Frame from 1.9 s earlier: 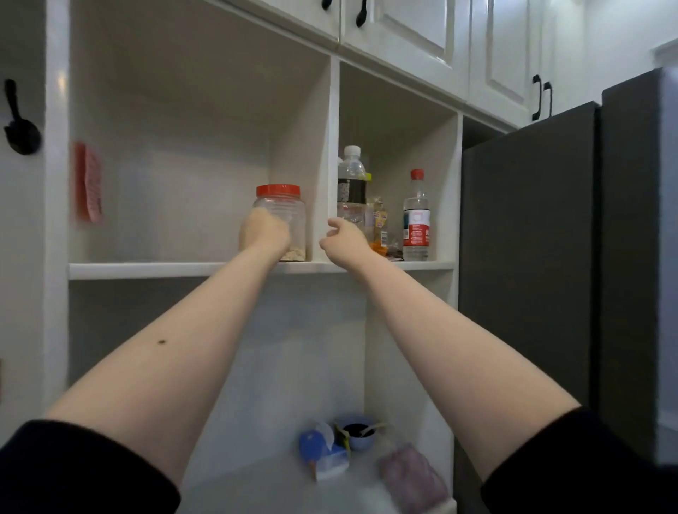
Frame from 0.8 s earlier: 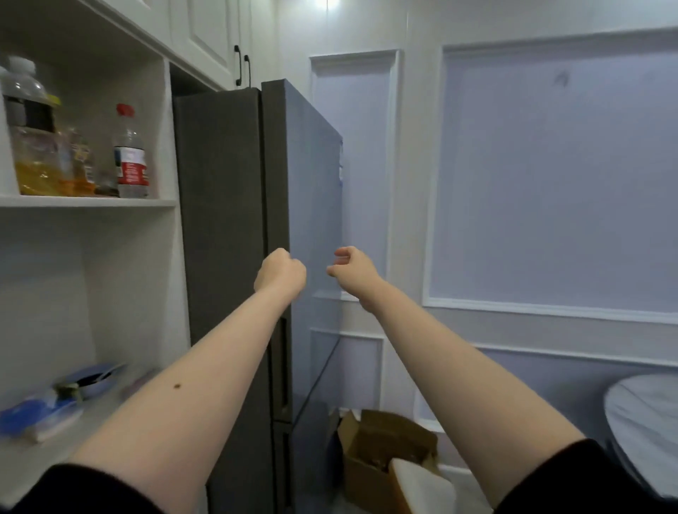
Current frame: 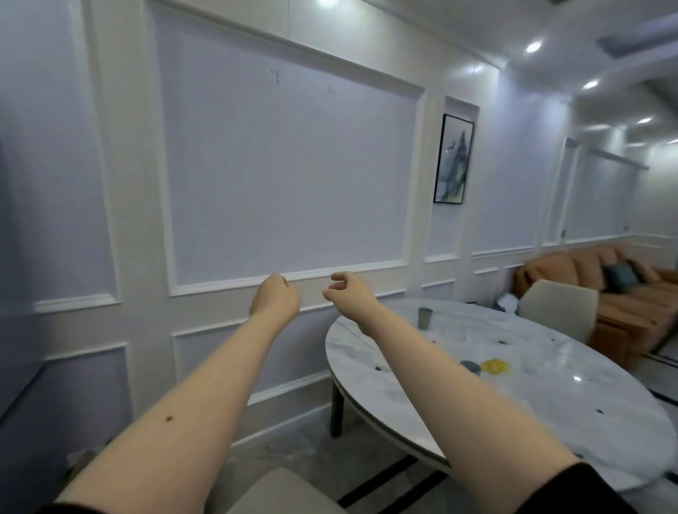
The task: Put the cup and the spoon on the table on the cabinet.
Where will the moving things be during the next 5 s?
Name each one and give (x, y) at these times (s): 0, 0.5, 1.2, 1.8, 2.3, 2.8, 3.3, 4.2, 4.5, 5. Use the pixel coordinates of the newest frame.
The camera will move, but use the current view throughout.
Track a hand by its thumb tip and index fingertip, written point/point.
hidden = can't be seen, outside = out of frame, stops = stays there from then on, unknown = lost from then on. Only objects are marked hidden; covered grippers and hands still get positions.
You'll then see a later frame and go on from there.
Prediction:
blue-gray cup: (470, 368) (470, 368) (470, 368) (470, 368) (470, 368) (471, 368) (472, 364) (429, 326) (413, 313) (382, 311)
cream spoon: hidden (476, 431) (476, 431) (473, 426) (485, 397) (496, 350) (485, 363) (436, 326) (420, 312) (385, 309)
left hand: (283, 287)/(286, 290) (410, 305)/(412, 309) (458, 364)/(465, 367) (468, 418)/(469, 421) (470, 387)/(459, 378) (486, 378)/(458, 362) (484, 373)/(466, 359) (441, 333)/(424, 321) (424, 319)/(409, 310) (391, 314)/(376, 309)
right hand: (325, 292)/(332, 279) (444, 305)/(448, 297) (485, 373)/(484, 371) (475, 428)/(481, 428) (489, 406)/(492, 409) (492, 353)/(492, 352) (484, 361)/(482, 362) (436, 325)/(438, 323) (420, 312)/(422, 310) (402, 320)/(400, 319)

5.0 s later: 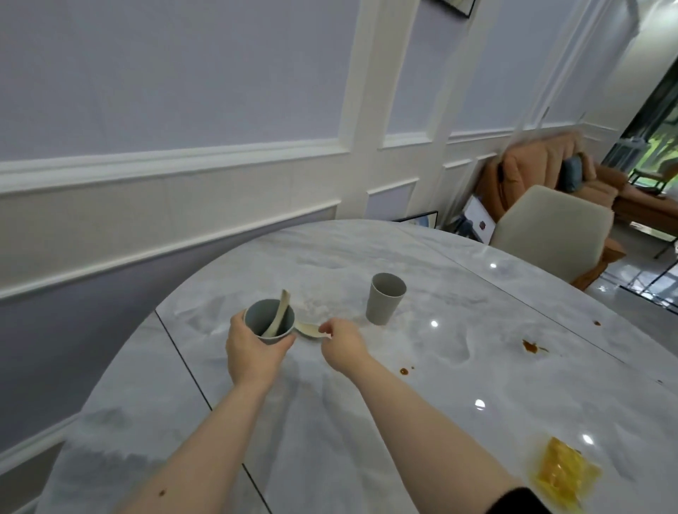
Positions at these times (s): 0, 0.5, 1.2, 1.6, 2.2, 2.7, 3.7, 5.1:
blue-gray cup: (269, 321) (255, 309) (316, 293) (341, 288) (340, 292) (331, 295) hidden hidden
cream spoon: (279, 315) (262, 300) (323, 286) (350, 282) (348, 284) (343, 288) hidden hidden
cream spoon: (307, 330) (286, 317) (387, 269) (397, 281) (401, 293) (401, 295) hidden hidden
left hand: (296, 331)/(252, 309) (277, 317)/(243, 297) (337, 303)/(303, 282) (361, 298)/(328, 275) (358, 301)/(326, 278) (357, 307)/(316, 282) unknown
right hand: (329, 336)/(322, 326) (299, 323)/(296, 320) (384, 263)/(379, 262) (396, 273)/(393, 270) (383, 299)/(387, 297) (374, 303)/(379, 301) unknown

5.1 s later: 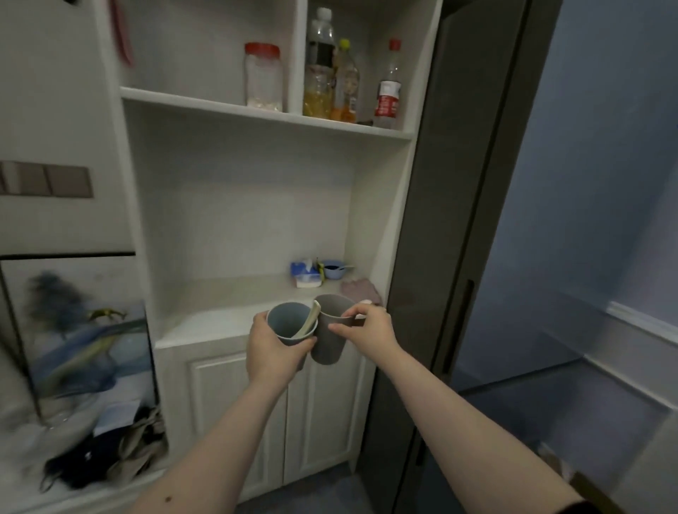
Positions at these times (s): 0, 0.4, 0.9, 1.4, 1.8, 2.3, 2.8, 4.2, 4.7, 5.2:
blue-gray cup: (290, 324) (210, 292) (199, 273) (194, 273) (186, 278) (186, 287) (180, 275) (176, 260) stops
brown-gray cup: (332, 329) (246, 298) (227, 273) (220, 272) (211, 274) (213, 275) (204, 268) (201, 260) stops
cream spoon: (308, 321) (224, 289) (211, 268) (203, 268) (192, 271) (192, 277) (181, 262) (171, 255) (166, 255) (172, 254)
cream spoon: (362, 304) (298, 277) (244, 255) (234, 256) (225, 263) (224, 270) (213, 261) (199, 258) stops
left hand: (318, 337)/(282, 314) (230, 300)/(199, 286) (215, 277)/(191, 265) (212, 272)/(192, 272) (204, 278)/(187, 275) (198, 295)/(181, 295) (191, 287)/(176, 283) (186, 265)/(178, 260) (181, 262)/(178, 261) (187, 266)/(176, 262)
right hand: (331, 329)/(342, 323) (241, 297)/(253, 291) (225, 272)/(234, 267) (222, 272)/(227, 266) (212, 276)/(215, 270) (207, 291)/(222, 277) (208, 281)/(206, 274) (203, 263)/(204, 257) (208, 261)/(207, 251) (209, 259)/(208, 256)

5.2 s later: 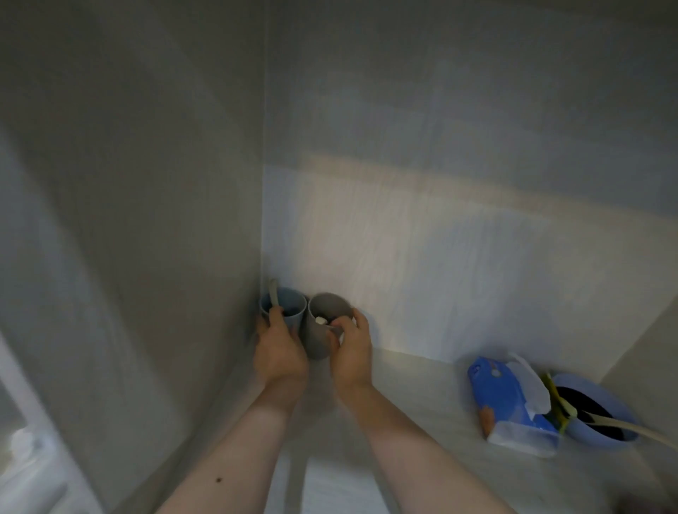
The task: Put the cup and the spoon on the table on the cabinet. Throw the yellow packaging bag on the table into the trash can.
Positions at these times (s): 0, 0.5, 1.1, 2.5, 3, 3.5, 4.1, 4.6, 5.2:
left hand: (292, 329)/(277, 311) (296, 334)/(273, 302) (302, 354)/(270, 324) unknown
right hand: (333, 327)/(334, 314) (331, 335)/(335, 310) (336, 351)/(356, 320) unknown

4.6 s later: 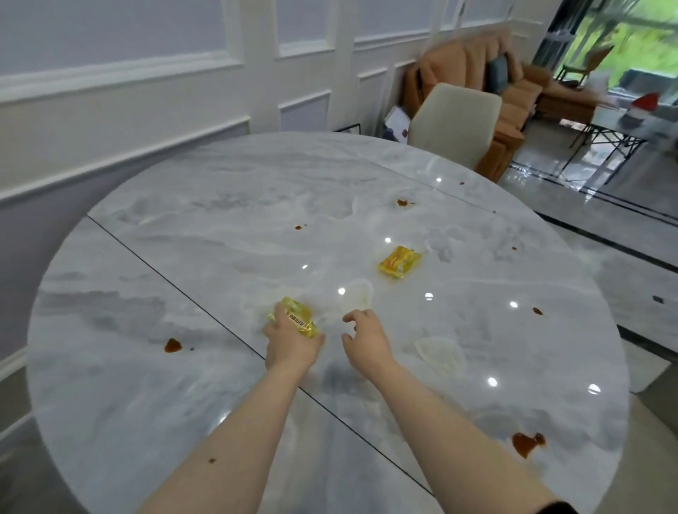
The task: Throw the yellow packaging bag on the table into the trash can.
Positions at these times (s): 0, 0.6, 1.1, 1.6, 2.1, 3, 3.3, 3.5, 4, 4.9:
yellow wrapper with red and white label: (297, 317) (314, 307) (318, 297) (386, 277) (415, 275) (410, 287) (421, 313) (421, 329) (415, 337) (449, 378)
small yellow wrapper: (399, 262) (399, 262) (399, 262) (399, 262) (404, 255) (391, 267) (401, 289) (401, 301) (393, 312) (421, 340)
clear plastic tray: (356, 296) (356, 296) (352, 298) (411, 278) (440, 280) (444, 289) (450, 320) (444, 342) (440, 345) (482, 388)
clear plastic tray: (441, 356) (441, 356) (441, 356) (441, 356) (441, 356) (441, 356) (441, 356) (441, 356) (434, 361) (477, 403)
left hand: (324, 332)/(277, 302) (322, 313)/(303, 292) (315, 299)/(294, 276) (377, 265)/(379, 267) (411, 259)/(406, 257) (402, 281)/(387, 279) (415, 305)/(399, 303) (414, 320)/(396, 313) (407, 331)/(391, 324) (436, 364)/(414, 355)
right hand: (348, 333)/(345, 318) (358, 296)/(366, 285) (374, 298)/(369, 295) (427, 284)/(423, 288) (449, 286)/(445, 288) (455, 296)/(453, 298) (459, 326)/(458, 331) (452, 344)/(446, 346) (453, 356)/(456, 343) (492, 400)/(505, 385)

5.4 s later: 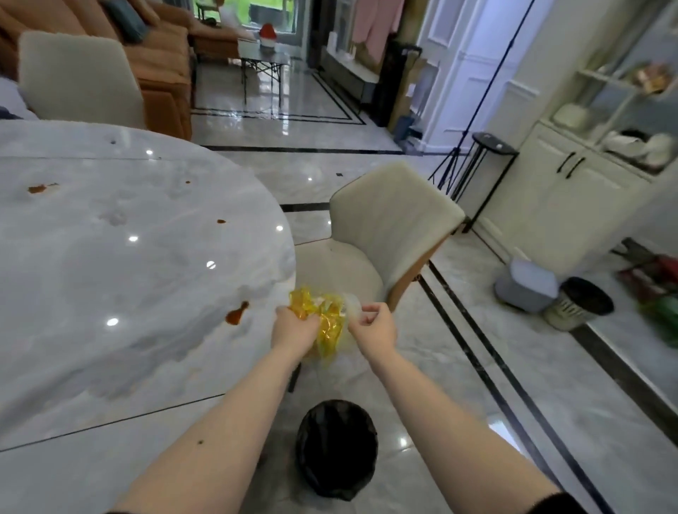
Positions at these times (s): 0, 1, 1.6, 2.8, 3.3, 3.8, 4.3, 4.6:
yellow wrapper with red and white label: (329, 323) (355, 447) (343, 443) (341, 436) (346, 450) stops
small yellow wrapper: (303, 303) (339, 429) hidden hidden hidden (339, 450) (339, 450) hidden
clear plastic tray: (351, 315) (365, 434) hidden hidden hidden hidden hidden hidden
clear plastic tray: (347, 327) (365, 449) hidden hidden hidden hidden hidden hidden
left hand: (316, 314)/(301, 313) (349, 440)/(325, 438) (345, 442)/(321, 443) (339, 440)/(338, 439) (344, 404)/(346, 412) (325, 344)/(332, 345) (236, 341)/(244, 334) (139, 435)/(143, 410)
right hand: (352, 320)/(361, 310) (364, 424)/(370, 428) (355, 439)/(352, 436) (350, 438)/(349, 432) (365, 409)/(363, 400) (362, 348)/(357, 340) (290, 332)/(281, 323) (218, 375)/(201, 366)

